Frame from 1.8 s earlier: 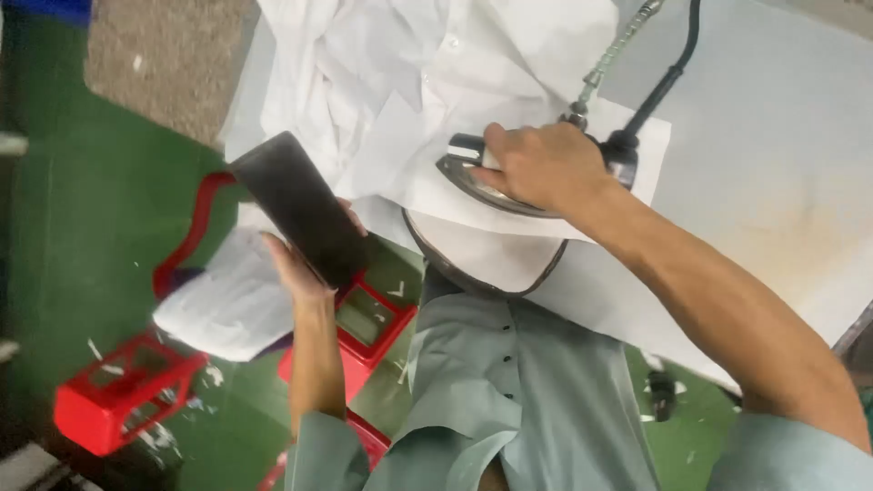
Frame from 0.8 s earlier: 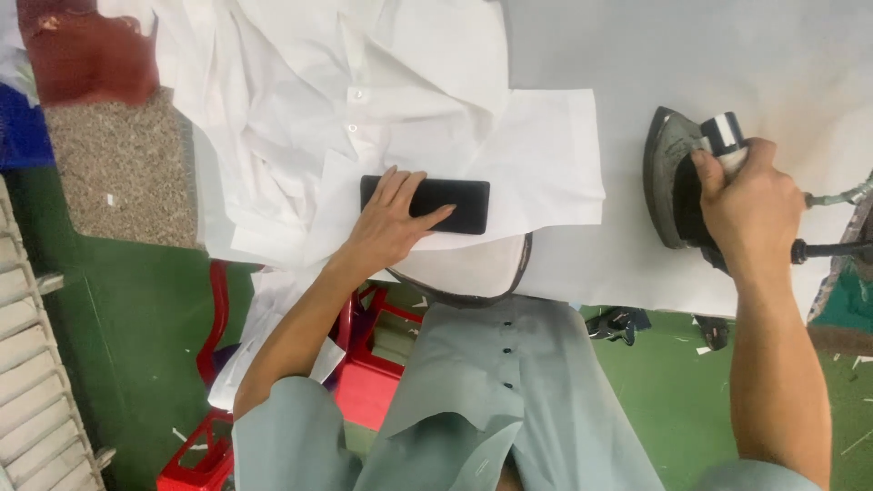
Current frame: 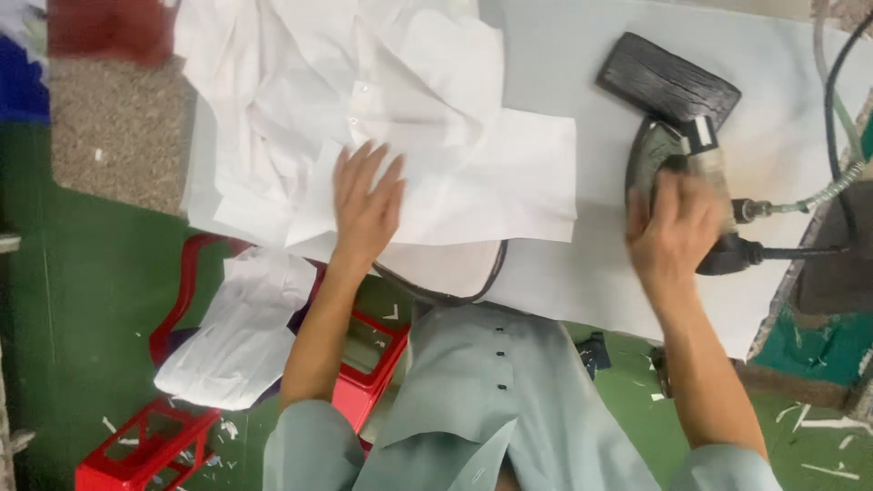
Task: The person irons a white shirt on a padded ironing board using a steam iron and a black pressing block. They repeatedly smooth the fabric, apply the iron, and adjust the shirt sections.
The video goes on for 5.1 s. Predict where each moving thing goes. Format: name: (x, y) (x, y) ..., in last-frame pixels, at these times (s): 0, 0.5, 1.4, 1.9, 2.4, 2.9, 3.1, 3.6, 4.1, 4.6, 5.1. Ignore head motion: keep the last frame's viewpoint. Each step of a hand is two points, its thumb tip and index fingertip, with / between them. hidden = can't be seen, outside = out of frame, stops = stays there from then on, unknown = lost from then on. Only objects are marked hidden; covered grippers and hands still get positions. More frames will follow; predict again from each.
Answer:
steam iron: (682, 191) (683, 197) (683, 197) (683, 197) (679, 194) (494, 232) (399, 244) (397, 255) (496, 278) (646, 264) (638, 203)
black pressing block: (668, 83) (668, 83) (668, 83) (668, 83) (642, 73) (248, 283) (247, 348) (248, 336) (341, 249) (567, 114) (593, 94)
white shirt: (362, 116) (359, 128) (335, 131) (325, 123) stops
left hand: (401, 178)/(402, 159) (334, 224)/(341, 205) (418, 263)/(401, 216) (504, 175)/(501, 135) (624, 108)/(657, 55) (243, 319)/(272, 264) (233, 375)/(267, 326) (216, 361)/(266, 317) (362, 273)/(348, 241) (578, 145)/(599, 109) (435, 203)/(436, 171)
right hand: (637, 186)/(665, 173) (526, 229)/(512, 209) (456, 241)/(456, 210) (663, 244)/(718, 219) (696, 215)/(731, 171) (444, 265)/(462, 224) (340, 277)/(368, 251) (338, 284)/(366, 259) (451, 297)/(478, 280) (628, 256)/(661, 243) (771, 232)/(758, 231)

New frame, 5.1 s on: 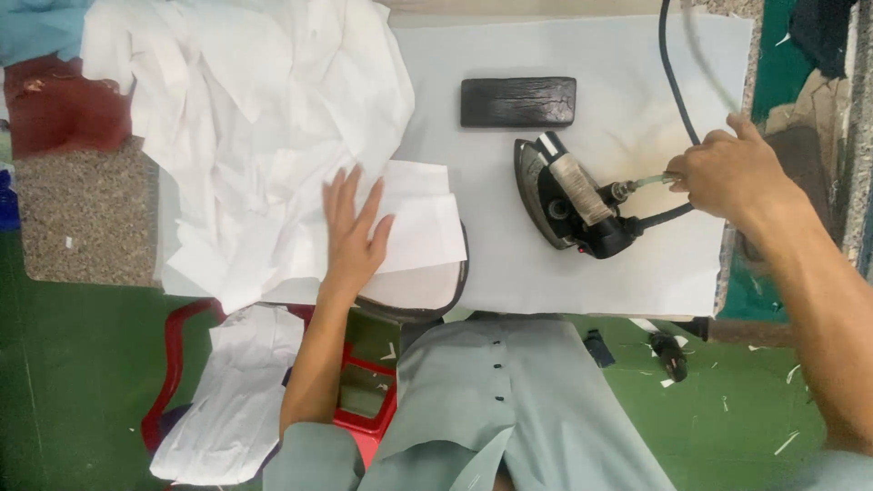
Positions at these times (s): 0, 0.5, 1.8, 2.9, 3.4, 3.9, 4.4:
steam iron: (573, 198) (573, 198) (573, 198) (573, 198) (573, 198) (583, 168) (380, 239)
black pressing block: (518, 102) (518, 102) (518, 102) (518, 102) (527, 93) (383, 149) (374, 341)
white shirt: (273, 143) (258, 157) (279, 192) (278, 216) stops
left hand: (389, 212)/(382, 182) (314, 289)/(308, 273) (305, 316)/(301, 293) (380, 293)/(348, 260) (496, 141)/(508, 89) (389, 184)/(376, 149) (390, 369)/(371, 348)
right hand: (688, 182)/(679, 185) (565, 221)/(561, 197) (456, 304)/(449, 293) (394, 257)/(397, 220) (590, 223)/(634, 185) (563, 146)/(577, 128) (340, 279)/(345, 235)

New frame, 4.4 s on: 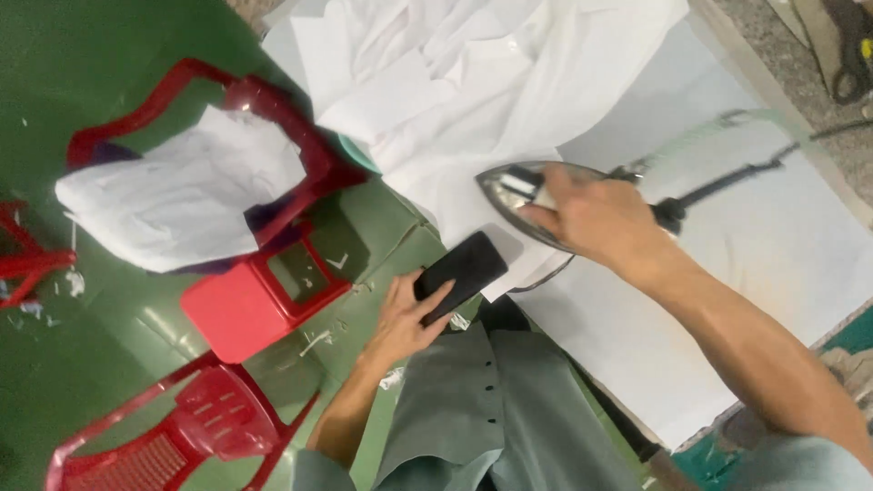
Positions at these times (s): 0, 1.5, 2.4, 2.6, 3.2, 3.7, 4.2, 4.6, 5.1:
steam iron: (566, 207) (545, 188) (616, 186) (668, 232) (690, 264) (628, 257) (609, 233) (637, 306) (693, 338)
black pressing block: (454, 278) (465, 268) (469, 259) (478, 257) (519, 243) (482, 231) (479, 230) (532, 235) (722, 248)
left hand: (448, 313)/(455, 285) (474, 291)/(476, 257) (478, 283)/(485, 251) (487, 283)/(497, 249) (531, 266)/(549, 234) (496, 252)/(510, 222) (494, 251)/(511, 222) (559, 265)/(575, 233) (727, 275)/(756, 251)
right hand: (523, 215)/(549, 178) (503, 209)/(530, 192) (591, 177)/(615, 170) (675, 203)/(693, 202) (712, 293)/(735, 272) (634, 227)/(674, 226) (625, 204)/(650, 218) (663, 290)/(680, 292) (713, 322)/(738, 334)

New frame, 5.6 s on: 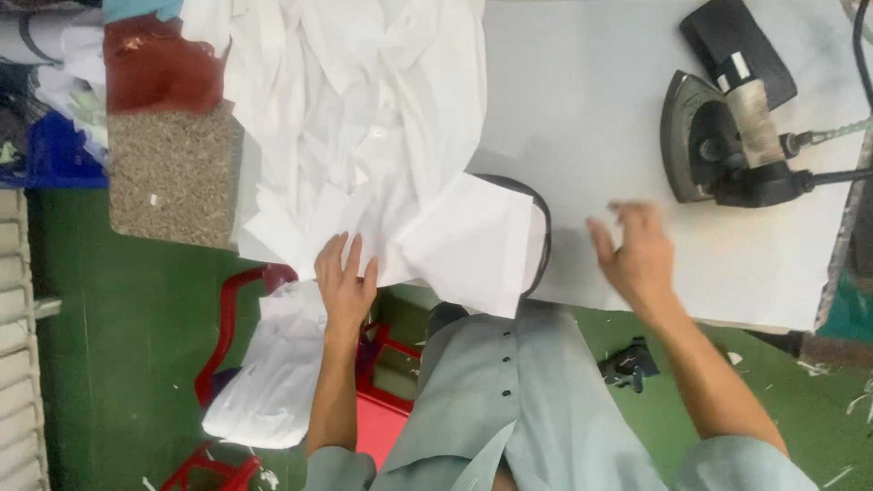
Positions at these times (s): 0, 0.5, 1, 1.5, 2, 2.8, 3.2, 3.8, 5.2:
steam iron: (726, 143) (726, 143) (726, 143) (726, 143) (726, 143) (726, 143) (726, 143) (726, 143) (661, 230)
black pressing block: (738, 52) (738, 52) (738, 52) (738, 52) (738, 52) (738, 52) (738, 52) (738, 52) (568, 88)
white shirt: (362, 143) (355, 137) (344, 141) (264, 227) (347, 184) (336, 174) (345, 198) stops
left hand: (373, 255)/(360, 234) (358, 279)/(317, 236) (205, 234)/(150, 237) (75, 163)/(61, 149) (433, 132)/(446, 114) (449, 200)/(430, 168) (514, 276)/(478, 246) (535, 259)/(507, 224) (561, 121)/(571, 72)
right hand: (589, 224)/(612, 211) (506, 297)/(507, 318) (581, 227)/(592, 200) (490, 340)/(491, 361) (523, 297)/(522, 311) (530, 289)/(533, 281) (435, 202)/(422, 178) (675, 113)/(688, 92) (657, 202)/(680, 191)

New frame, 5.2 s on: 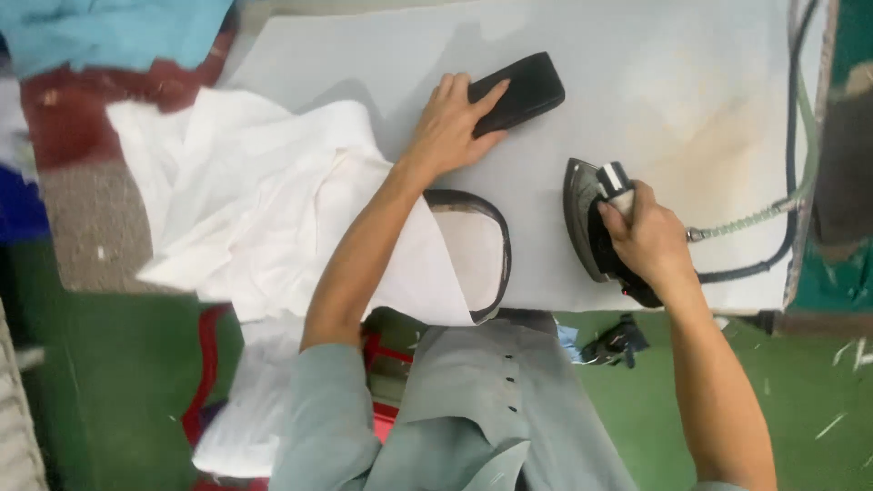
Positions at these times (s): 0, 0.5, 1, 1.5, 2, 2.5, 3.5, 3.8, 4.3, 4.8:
steam iron: (617, 232) (565, 241) (440, 279) (454, 270) (465, 261) (606, 205) (629, 172) stops
black pressing block: (505, 97) (449, 353) (326, 405) (320, 384) (349, 387) (404, 299) (568, 71) stops
white shirt: (273, 205) (273, 205) (273, 205) (273, 205) (273, 205) (273, 205) (273, 205) (273, 205) (278, 213) (312, 201)
left hand: (501, 134)/(503, 83) (448, 377)/(439, 346) (339, 420)/(327, 383) (315, 406)/(317, 365) (346, 381)/(355, 355) (426, 316)/(413, 283) (379, 177)/(376, 154) (370, 183)/(374, 164) (346, 146)/(360, 161) (342, 253)/(333, 251)
right hand: (606, 207)/(629, 191) (524, 260)/(539, 215) (390, 315)/(403, 288) (399, 302)/(415, 269) (409, 293)/(431, 268) (562, 198)/(599, 178) (617, 213)/(647, 168) (520, 282)/(532, 273) (464, 340)/(491, 352) (489, 260)/(499, 275)

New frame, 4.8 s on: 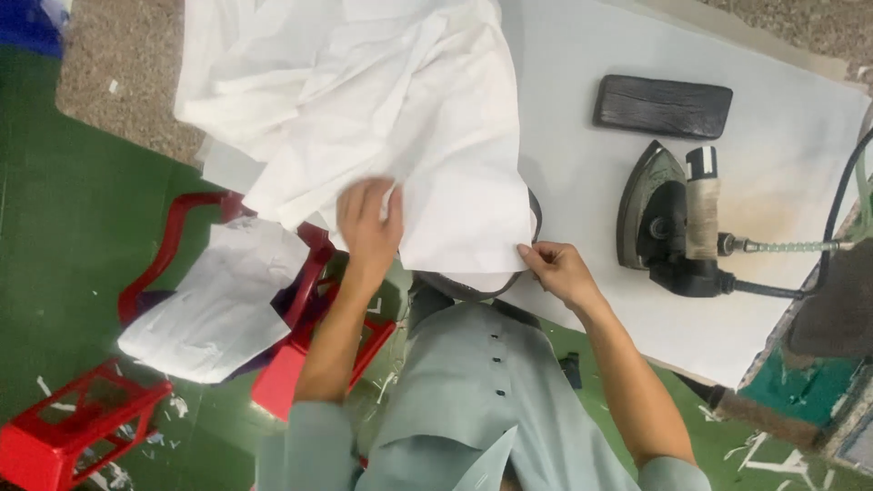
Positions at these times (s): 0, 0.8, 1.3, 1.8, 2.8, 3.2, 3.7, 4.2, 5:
steam iron: (674, 224) (674, 224) (674, 224) (674, 224) (484, 226) (506, 205) (566, 227) (652, 289) (686, 255)
black pressing block: (662, 106) (662, 106) (662, 106) (673, 108) (439, 296) (437, 294) (448, 250) (652, 165) (691, 137)
white shirt: (375, 123) (369, 143) (372, 128) (372, 128) (372, 128) (372, 128) (372, 128) (372, 128) (369, 105)
left hand: (402, 183)/(396, 178) (395, 261)/(379, 240) (470, 255)/(450, 210) (633, 138)/(666, 89) (442, 330)/(443, 306) (435, 326)/(440, 306) (451, 284)/(457, 260) (622, 197)/(642, 178) (501, 106)/(537, 107)
right hand: (522, 249)/(523, 266) (509, 274)/(530, 250) (487, 246)/(512, 208) (658, 266)/(711, 251) (435, 232)/(464, 213) (468, 175)/(505, 176) (549, 205)/(576, 205) (646, 267)/(671, 272) (511, 286)/(529, 297)

